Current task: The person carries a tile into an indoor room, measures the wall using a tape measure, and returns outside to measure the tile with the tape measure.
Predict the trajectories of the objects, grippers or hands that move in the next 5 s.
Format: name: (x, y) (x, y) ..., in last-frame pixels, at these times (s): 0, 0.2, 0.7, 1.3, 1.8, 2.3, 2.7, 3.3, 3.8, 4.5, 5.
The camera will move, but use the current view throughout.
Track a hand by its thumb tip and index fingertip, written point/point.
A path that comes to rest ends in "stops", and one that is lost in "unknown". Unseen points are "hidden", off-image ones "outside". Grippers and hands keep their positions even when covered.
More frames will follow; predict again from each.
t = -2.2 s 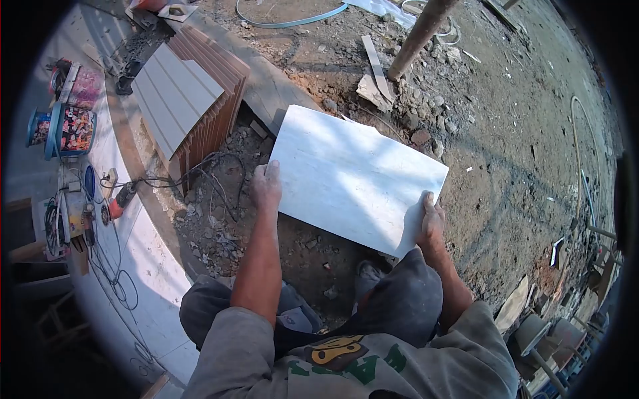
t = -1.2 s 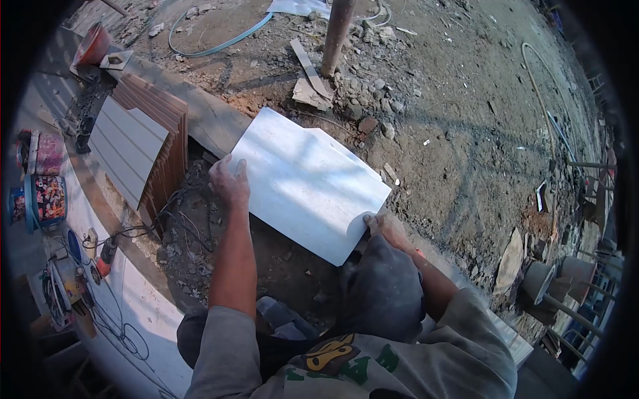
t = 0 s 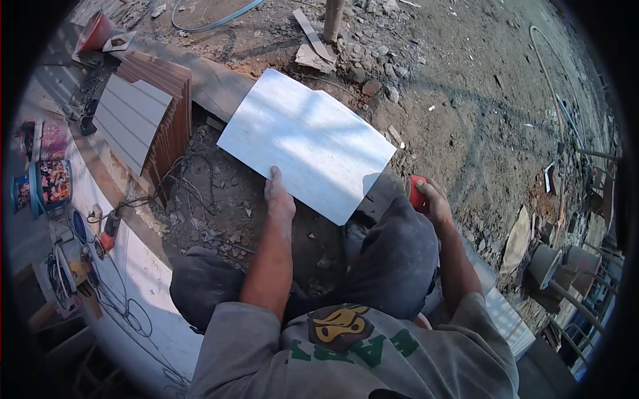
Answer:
large white ceramic tile: (305, 146) (301, 146) (296, 136) (296, 136) (298, 146) (300, 144) (301, 147) (316, 163) (308, 169) (305, 170) (312, 159)
red tape measure: (418, 193) (387, 163) (323, 178) (321, 168) (300, 208) (283, 200) (249, 167) (269, 164) (248, 221) (268, 233) (245, 157)
left hand: (273, 166)/(279, 168) (271, 166)/(258, 172) (311, 162)/(325, 161) (310, 148)/(317, 151) (291, 188)/(297, 192) (268, 181)/(278, 184) (247, 147)/(245, 149) (265, 144)/(257, 150) (235, 204)/(243, 208) (256, 218)/(262, 225) (233, 138)/(236, 149)
right hand: (421, 180)/(413, 180) (398, 145)/(382, 155) (325, 173)/(316, 146) (329, 150)/(330, 145) (333, 115)/(347, 114) (340, 118)/(341, 126) (338, 182)/(339, 189) (334, 206)/(330, 224) (335, 201)/(329, 220) (362, 108)/(365, 112) (389, 175)/(387, 185)

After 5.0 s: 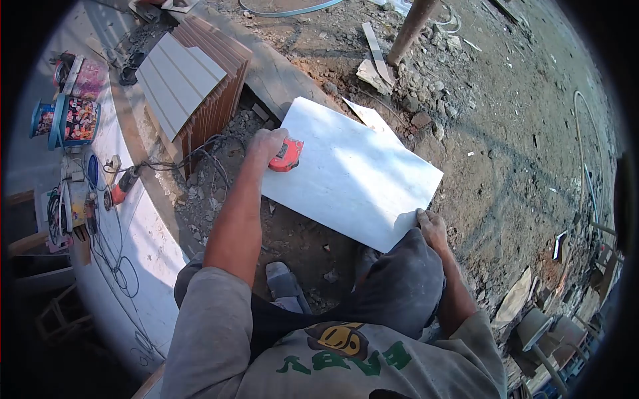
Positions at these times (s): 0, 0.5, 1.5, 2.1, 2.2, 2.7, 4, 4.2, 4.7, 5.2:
large white ceramic tile: (351, 175) (357, 169) (349, 161) stops
red tape measure: (286, 155) (318, 130) (317, 209) (249, 204) (248, 200) (255, 182) (257, 191) (266, 200) (254, 179) (256, 172)
left hand: (280, 133)/(279, 144) (318, 110)/(310, 113) (321, 180)/(325, 193) (258, 179)/(258, 187) (256, 172)/(257, 178) (263, 152)/(266, 157) (266, 165)/(272, 173) (270, 178)/(278, 182) (259, 156)/(265, 162) (266, 150)/(268, 153)
right hand: (420, 210)/(415, 219) (411, 221)/(407, 232) (320, 184)/(329, 185) (285, 127)/(293, 133) (283, 126)/(291, 129) (275, 135)/(280, 130) (280, 147)/(278, 139) (282, 153)/(283, 148) (276, 150)/(273, 140) (277, 146)/(278, 137)

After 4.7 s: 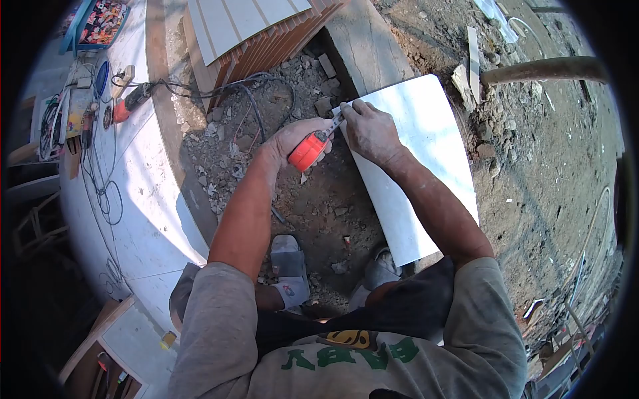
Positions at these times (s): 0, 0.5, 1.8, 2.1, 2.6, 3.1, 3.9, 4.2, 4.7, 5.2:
large white ceramic tile: (411, 165) (411, 165) (411, 165) (411, 165) (411, 165) (409, 168) (297, 161) (209, 182) (183, 211) (184, 208)
red tape measure: (309, 151) (309, 140) (309, 139) (311, 139) (320, 135) (321, 132) (182, 210) (141, 237) (162, 282) (169, 277)
left hand: (327, 126)/(329, 135) (331, 118)/(330, 121) (333, 116)/(332, 119) (334, 116)/(332, 119) (341, 110)/(338, 114) (344, 106)/(341, 110) (180, 177)/(184, 180) (133, 215)/(138, 215) (151, 265)/(155, 264) (159, 264)/(163, 265)
right hand: (348, 126)/(349, 112) (349, 120)/(353, 110) (350, 119)/(351, 112) (354, 116)/(352, 109) (367, 115)/(364, 104) (459, 131)/(460, 148) (296, 84)/(322, 102) (169, 132)/(203, 133) (137, 186)/(157, 175) (142, 191)/(151, 180)

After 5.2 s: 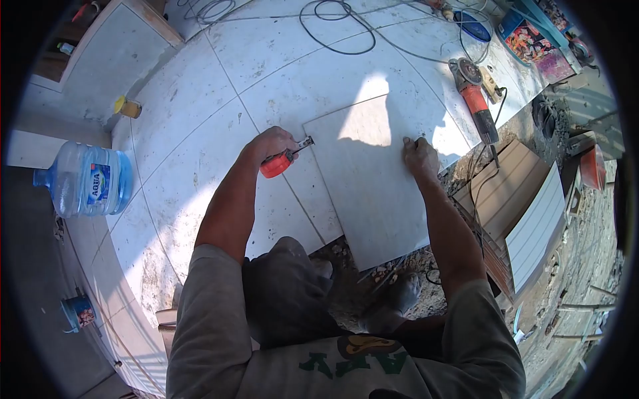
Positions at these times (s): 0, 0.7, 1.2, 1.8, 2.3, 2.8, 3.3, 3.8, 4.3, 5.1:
red tape measure: (277, 164) (282, 144) (279, 141) (277, 142) (277, 138) (277, 137) (278, 136) (278, 135) (280, 135) (276, 191)
left hand: (297, 146)/(294, 152) (300, 132)/(298, 138) (298, 131)/(297, 135) (294, 131)/(295, 134) (297, 130)/(298, 132) (296, 129)/(297, 131) (297, 128)/(297, 130) (298, 127)/(299, 130) (298, 124)/(298, 127) (298, 175)/(298, 179)
right hand: (408, 139)/(416, 149) (406, 143)/(413, 143) (322, 128)/(318, 121) (315, 131)/(313, 126) (312, 129)/(312, 124) (313, 128)/(313, 125) (313, 124)/(314, 122) (314, 123)/(314, 120) (314, 118)/(313, 114) (412, 184)/(417, 204)

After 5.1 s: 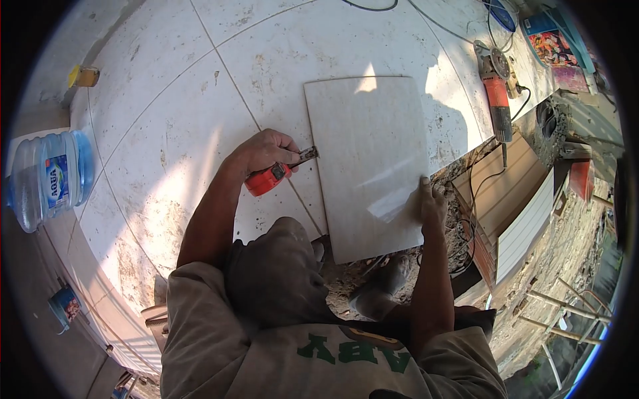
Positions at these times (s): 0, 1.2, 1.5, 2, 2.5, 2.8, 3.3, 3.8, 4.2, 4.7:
large white ceramic tile: (367, 168) (363, 116) (369, 110) stops
red tape measure: (267, 180) (304, 219) (304, 221) (307, 229) (306, 232) (307, 234) (336, 259) hidden hidden hidden
left hand: (296, 160)/(295, 163) (334, 207)/(329, 202) (333, 210)/(328, 204) (333, 213)/(328, 212) (331, 220)/(327, 220) (332, 219)/(329, 217) (356, 213)/(355, 220) unknown
right hand: (424, 177)/(423, 194) (426, 133)/(436, 136) (395, 170)/(400, 160) (358, 218)/(361, 209) (361, 225)/(363, 217) (363, 224)/(365, 218) (376, 231)/(388, 203) unknown

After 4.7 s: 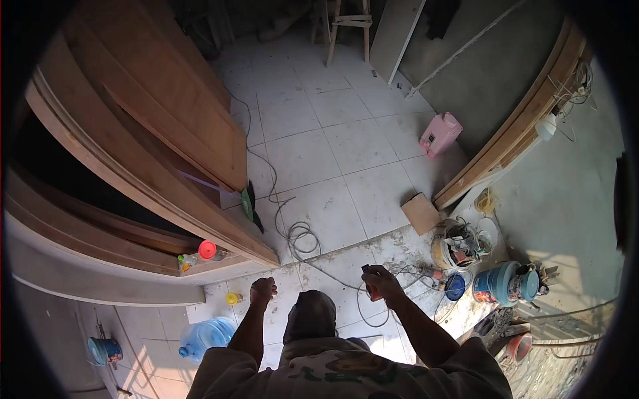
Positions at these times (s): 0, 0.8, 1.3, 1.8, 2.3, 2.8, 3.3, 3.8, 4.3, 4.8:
red tape measure: (372, 289) (384, 131) (282, 31) (256, 16) (238, 12) (220, 19) (191, 28) (163, 43) (138, 65) (125, 89)
left hand: (272, 281)/(275, 286) (286, 74)/(286, 78) (277, 31)/(277, 36) (254, 16)/(253, 19) (219, 19)/(218, 20) (199, 27)/(199, 29) (174, 39)/(173, 42) (158, 48)/(158, 50) (136, 66)/(136, 67) (128, 81)/(129, 82)
right hand: (365, 278)/(367, 276) (378, 131)/(381, 131) (284, 30)/(281, 31) (256, 15)/(254, 17) (240, 15)/(239, 17) (220, 19)/(220, 20) (191, 28)/(191, 29) (165, 43)/(164, 44) (139, 64)/(137, 66) (126, 87)/(125, 89)

